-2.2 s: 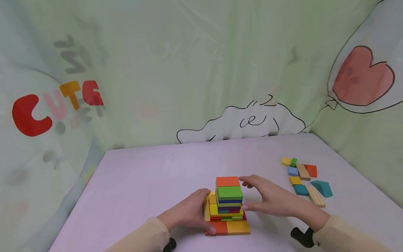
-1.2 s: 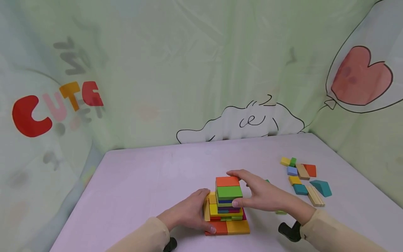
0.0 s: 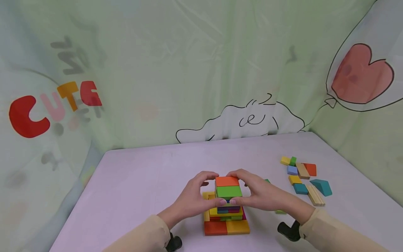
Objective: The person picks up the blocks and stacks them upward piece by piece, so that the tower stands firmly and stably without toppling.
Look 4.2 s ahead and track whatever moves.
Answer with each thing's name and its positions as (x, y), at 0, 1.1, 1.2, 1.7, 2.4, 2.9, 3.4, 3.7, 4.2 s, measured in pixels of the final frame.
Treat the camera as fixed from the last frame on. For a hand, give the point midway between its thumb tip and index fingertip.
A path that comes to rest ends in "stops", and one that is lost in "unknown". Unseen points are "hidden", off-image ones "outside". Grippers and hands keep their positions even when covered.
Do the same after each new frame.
dark green square block: (268, 181) hidden hidden hidden (265, 185) (231, 174) (222, 179) stops
right hand: (236, 187) (236, 188) (236, 188) (247, 170) (276, 187) (243, 177) (234, 181) stops

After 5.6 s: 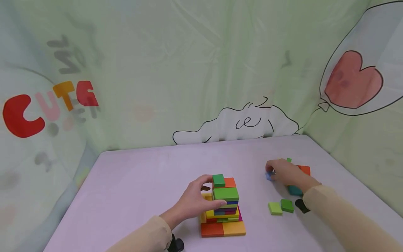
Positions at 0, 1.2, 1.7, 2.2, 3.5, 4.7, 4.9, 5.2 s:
light blue square block: (269, 175) (245, 173) (230, 179) stops
green square block: (289, 160) (289, 160) (289, 160) (289, 160) (287, 164) (272, 179) (273, 181) (278, 182)
yellow square block: (281, 162) (281, 162) (281, 162) (281, 162) (281, 163) (264, 181) stops
right hand: (278, 177) (256, 178) (243, 180) (241, 181) (291, 160) (277, 182) (280, 182) (285, 183)

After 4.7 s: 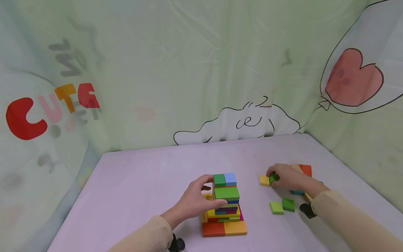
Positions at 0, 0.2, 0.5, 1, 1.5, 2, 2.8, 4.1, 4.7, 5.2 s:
green square block: (273, 178) (274, 180) (279, 181) (276, 175) (228, 188) (221, 190) stops
yellow square block: (264, 181) (264, 181) (264, 181) (264, 181) (264, 181) (264, 181) (264, 181) (264, 180) (262, 179) (241, 188)
right hand: (278, 181) (281, 181) (286, 182) (285, 177) (239, 188) (234, 193) (223, 198) (274, 177) (272, 181) (252, 191)

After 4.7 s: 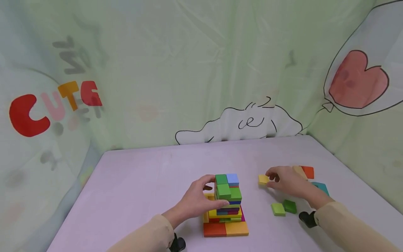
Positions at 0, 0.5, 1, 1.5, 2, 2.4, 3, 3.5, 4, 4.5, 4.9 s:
yellow square block: (264, 180) (243, 189) (256, 180) (264, 187) stops
right hand: (274, 183) (255, 192) (267, 186) (270, 181) (229, 187) (224, 186) (227, 183) (227, 183) (239, 194) (233, 197) (233, 195)

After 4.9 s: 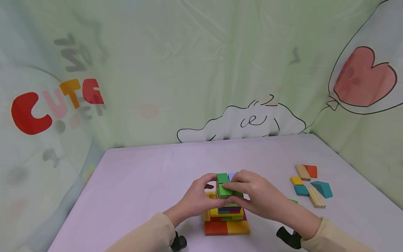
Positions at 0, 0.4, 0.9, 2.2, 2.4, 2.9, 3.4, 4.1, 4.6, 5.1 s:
yellow square block: (266, 187) (266, 187) (266, 187) (266, 187) (266, 187) (265, 188) (260, 179) (242, 190) (240, 190) (237, 189)
right hand: (235, 195) (235, 195) (240, 179) (243, 178) (251, 171) (273, 190) (270, 183) (253, 192) stops

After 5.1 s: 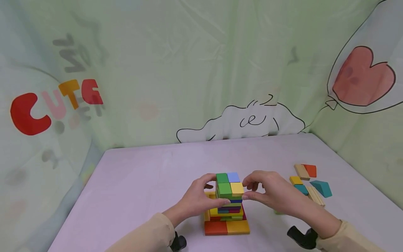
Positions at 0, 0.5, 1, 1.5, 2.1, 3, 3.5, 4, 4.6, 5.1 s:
lime green square block: (279, 212) (279, 212) (279, 207) (276, 201) (224, 172) (223, 175) stops
green square block: (290, 204) (290, 204) (290, 204) (290, 204) (290, 204) (290, 204) (290, 204) (291, 205) (286, 206) (248, 173)
right hand: (250, 193) (253, 190) (285, 208) (285, 202) (236, 175) (233, 177) (238, 170) (294, 198) (295, 207) (260, 177)

